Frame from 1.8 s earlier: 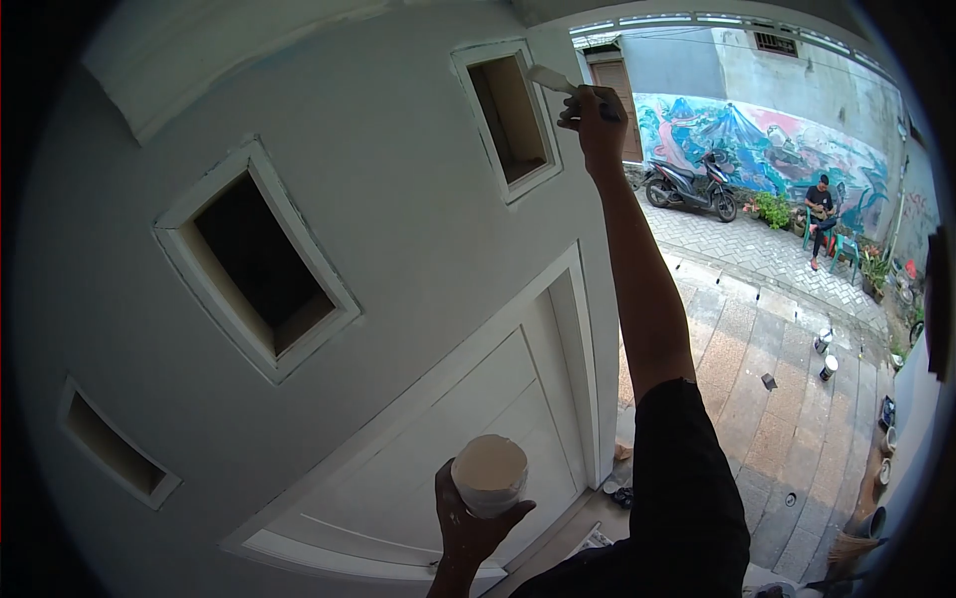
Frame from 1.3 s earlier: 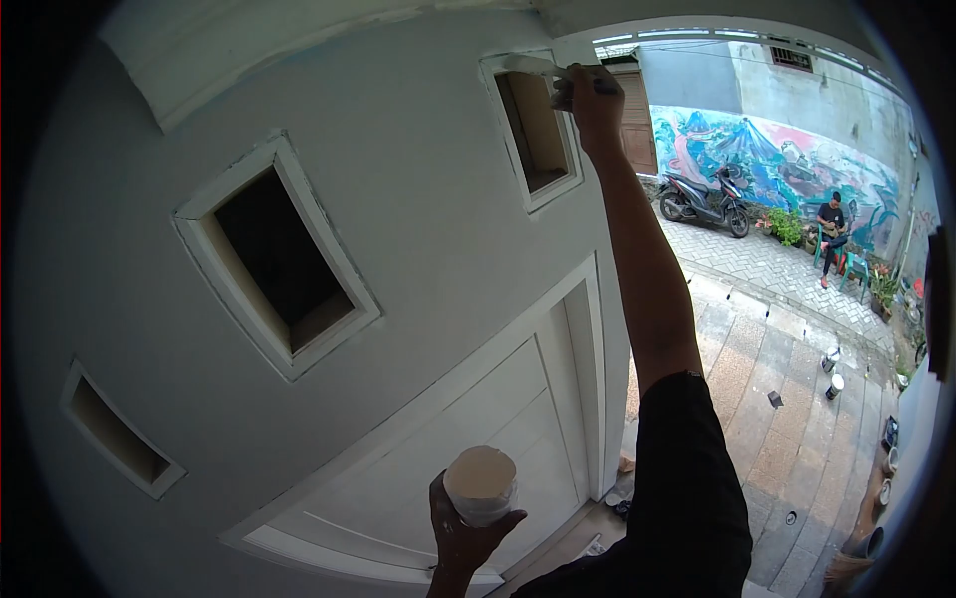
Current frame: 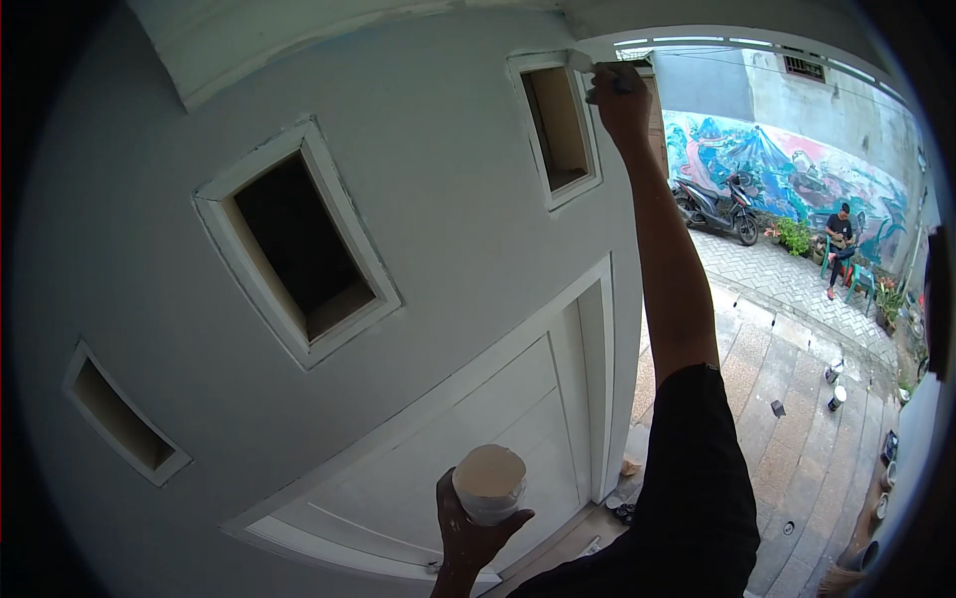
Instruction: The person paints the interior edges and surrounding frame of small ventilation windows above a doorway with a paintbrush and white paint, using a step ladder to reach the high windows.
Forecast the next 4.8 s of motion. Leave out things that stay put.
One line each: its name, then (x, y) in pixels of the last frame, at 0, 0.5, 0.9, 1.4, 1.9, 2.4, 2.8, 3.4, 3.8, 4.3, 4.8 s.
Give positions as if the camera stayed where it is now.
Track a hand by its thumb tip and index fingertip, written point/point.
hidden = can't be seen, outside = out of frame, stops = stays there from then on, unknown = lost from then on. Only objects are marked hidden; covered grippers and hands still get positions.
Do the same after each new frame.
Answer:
paintbrush with purple handle: (596, 69) (557, 83) (556, 90) (553, 79) (572, 127) (578, 138) (578, 133) (585, 193) (594, 202) (618, 172) (634, 156)
cut plastic bottle paint container: (488, 484) (490, 485) (492, 485) (496, 487) (500, 488) (506, 491) (503, 491) (502, 497) (498, 497) (488, 494) (482, 492)
right hand: (595, 66)/(595, 69) (555, 85)/(555, 80) (559, 96)/(555, 82) (561, 94)/(556, 77) (580, 133)/(572, 121) (595, 128)/(585, 132) (605, 129)/(594, 132) (600, 181)/(591, 188) (607, 194)/(604, 202) (623, 172)/(622, 175) (640, 156)/(638, 156)

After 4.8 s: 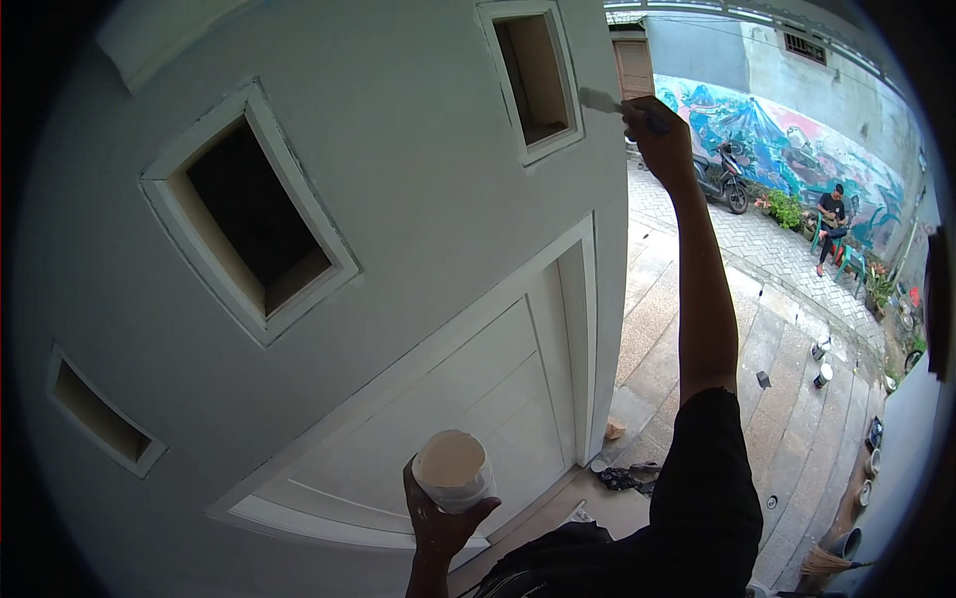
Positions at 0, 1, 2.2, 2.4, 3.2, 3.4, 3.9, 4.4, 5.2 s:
paintbrush with purple handle: (620, 109) (515, 309) outside outside outside outside outside outside (257, 496)
cut plastic bottle paint container: (453, 469) (404, 500) outside outside outside outside outside outside (278, 556)
left hand: (499, 500)/(430, 457) (451, 522)/(373, 496) outside outside outside outside outside outside (323, 560)/(249, 554)
right hand: (626, 109)/(624, 109) (590, 340)/(549, 308) outside outside unknown

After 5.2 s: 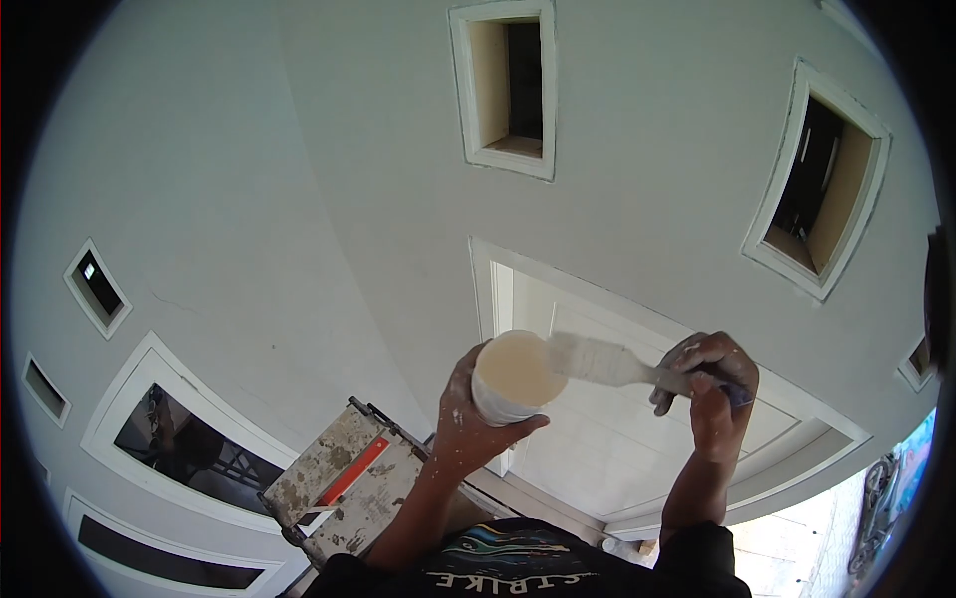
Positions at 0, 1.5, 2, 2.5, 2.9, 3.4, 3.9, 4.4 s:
paintbrush with purple handle: (642, 372) (550, 405) (612, 353) (608, 341) (632, 318) (597, 249) (524, 66) (504, 70)
cut plastic bottle paint container: (517, 377) (528, 406) (535, 378) (538, 357) (547, 344) (522, 297) (470, 339) (484, 359)
left hand: (545, 420)/(490, 345) (538, 422)/(498, 360) (560, 420)/(500, 345) (571, 403)/(502, 331) (578, 393)/(509, 315) (561, 344)/(487, 273) (499, 378)/(437, 320) (507, 394)/(459, 337)
right hand: (694, 377)/(681, 362) (562, 412)/(557, 401) (643, 341)/(643, 339) (632, 369)/(637, 348) (661, 326)/(667, 312) (646, 246)/(637, 248) (530, 84)/(530, 73) (504, 86)/(508, 76)

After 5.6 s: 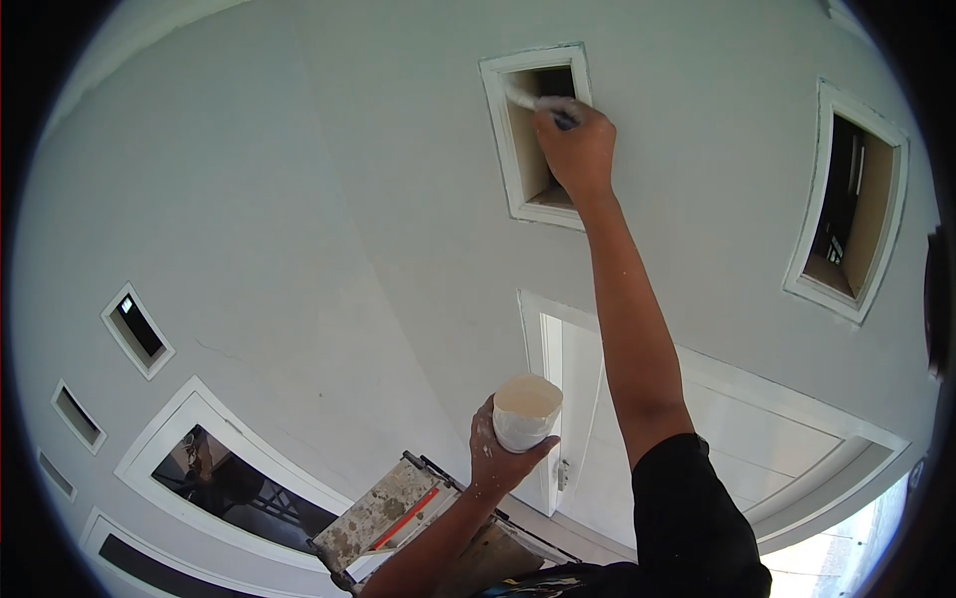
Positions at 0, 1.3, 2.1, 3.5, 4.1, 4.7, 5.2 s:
paintbrush with purple handle: (538, 105) (556, 130) (548, 190) (543, 168) (534, 177) (531, 175) (524, 157)
right hand: (544, 113)/(550, 105) (553, 147)/(559, 139) (547, 196)/(548, 185) (528, 159)/(542, 153) (524, 167)/(533, 161) (537, 167)/(539, 155) (500, 120)/(519, 132)

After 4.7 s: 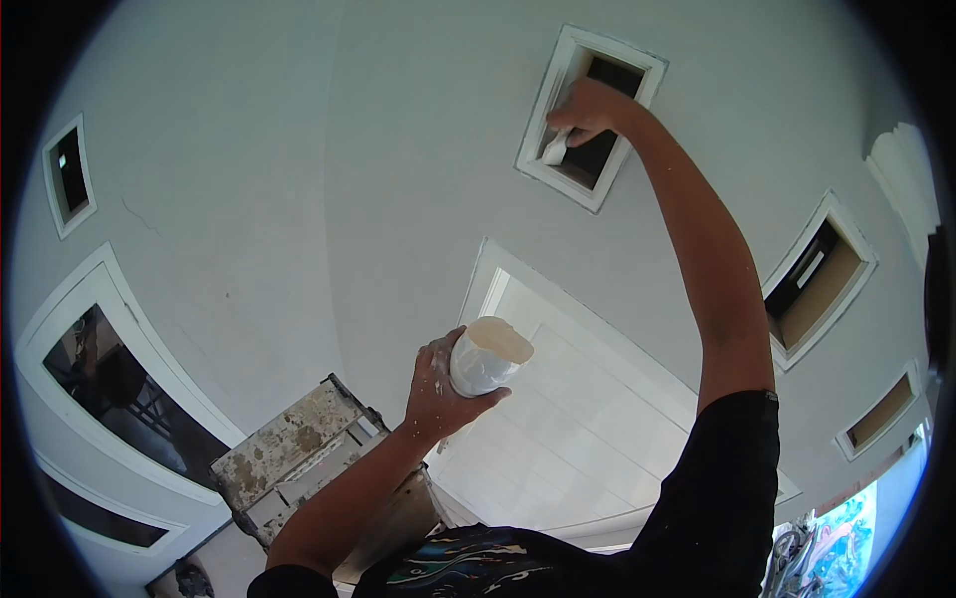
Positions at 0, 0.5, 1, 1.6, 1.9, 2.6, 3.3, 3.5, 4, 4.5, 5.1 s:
paintbrush with purple handle: (562, 138) (563, 120) (569, 143) (571, 118) (602, 124) (607, 352) (603, 398) (610, 406) (627, 423) (630, 429) (615, 428)
cut plastic bottle paint container: (488, 356) (490, 357) (490, 357) (490, 357) (491, 357) (565, 305) (649, 367) (658, 377) (678, 393) (681, 397) (664, 394)
left hand: (503, 393)/(461, 331) (504, 394)/(463, 330) (504, 395)/(464, 332) (504, 393)/(462, 332) (506, 396)/(463, 332) (558, 334)/(535, 269) (563, 184)/(569, 158) (588, 155)/(592, 156) (574, 166)/(581, 172) (577, 166)/(580, 166) (518, 232)/(507, 219)
right hand: (571, 134)/(577, 125) (562, 80)/(569, 98) (564, 106)/(571, 122) (569, 99)/(581, 110) (608, 93)/(612, 108) (607, 362)/(603, 332) (597, 402)/(634, 375) (609, 410)/(646, 384) (639, 422)/(674, 400) (637, 425)/(679, 400) (615, 426)/(659, 398)

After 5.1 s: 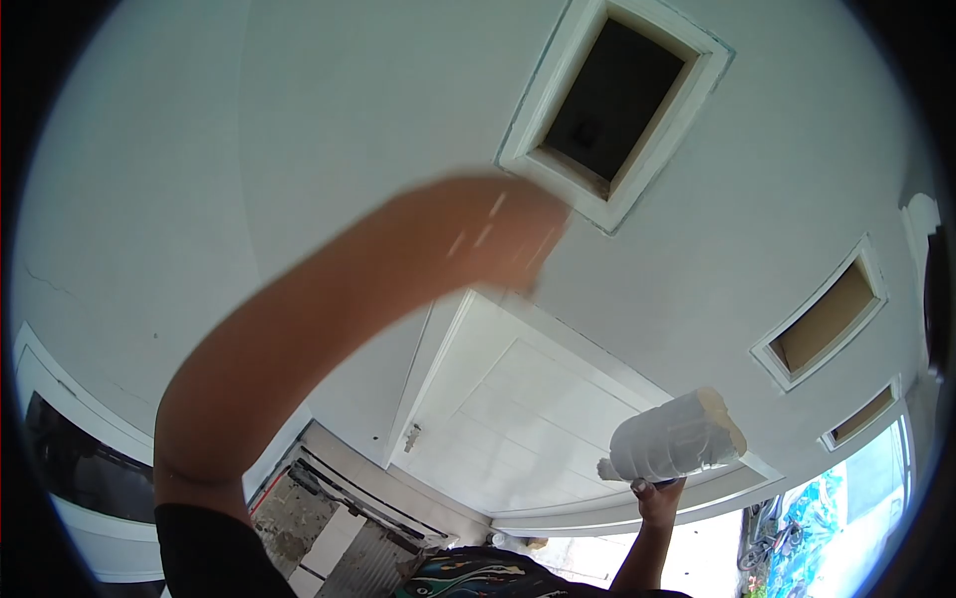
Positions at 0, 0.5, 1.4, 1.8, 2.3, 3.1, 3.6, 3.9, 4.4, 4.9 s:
paintbrush with purple handle: (626, 475) (645, 489) (639, 481) (639, 491) (641, 515) (645, 514) (648, 507) (652, 503) (642, 513) (648, 517)
cut plastic bottle paint container: (677, 437) (698, 455) (686, 445) (661, 447) (664, 476) (666, 478) (666, 470) (663, 464) (654, 476) (660, 482)
left hand: (524, 287)/(507, 266) (586, 160)/(582, 157) (421, 357)/(396, 356) (350, 363)/(335, 349) (602, 122)/(591, 123) (605, 136)/(596, 131) (592, 136)/(573, 121) (300, 296)/(288, 282) (578, 133)/(578, 124) (589, 135)/(609, 138)
right hand: (632, 482)/(667, 433) (656, 493)/(689, 451) (649, 484)/(673, 442) (623, 493)/(647, 445) (627, 517)/(650, 473) (630, 513)/(658, 478) (632, 505)/(658, 470) (632, 504)/(649, 461) (623, 513)/(647, 474) (631, 514)/(655, 483)

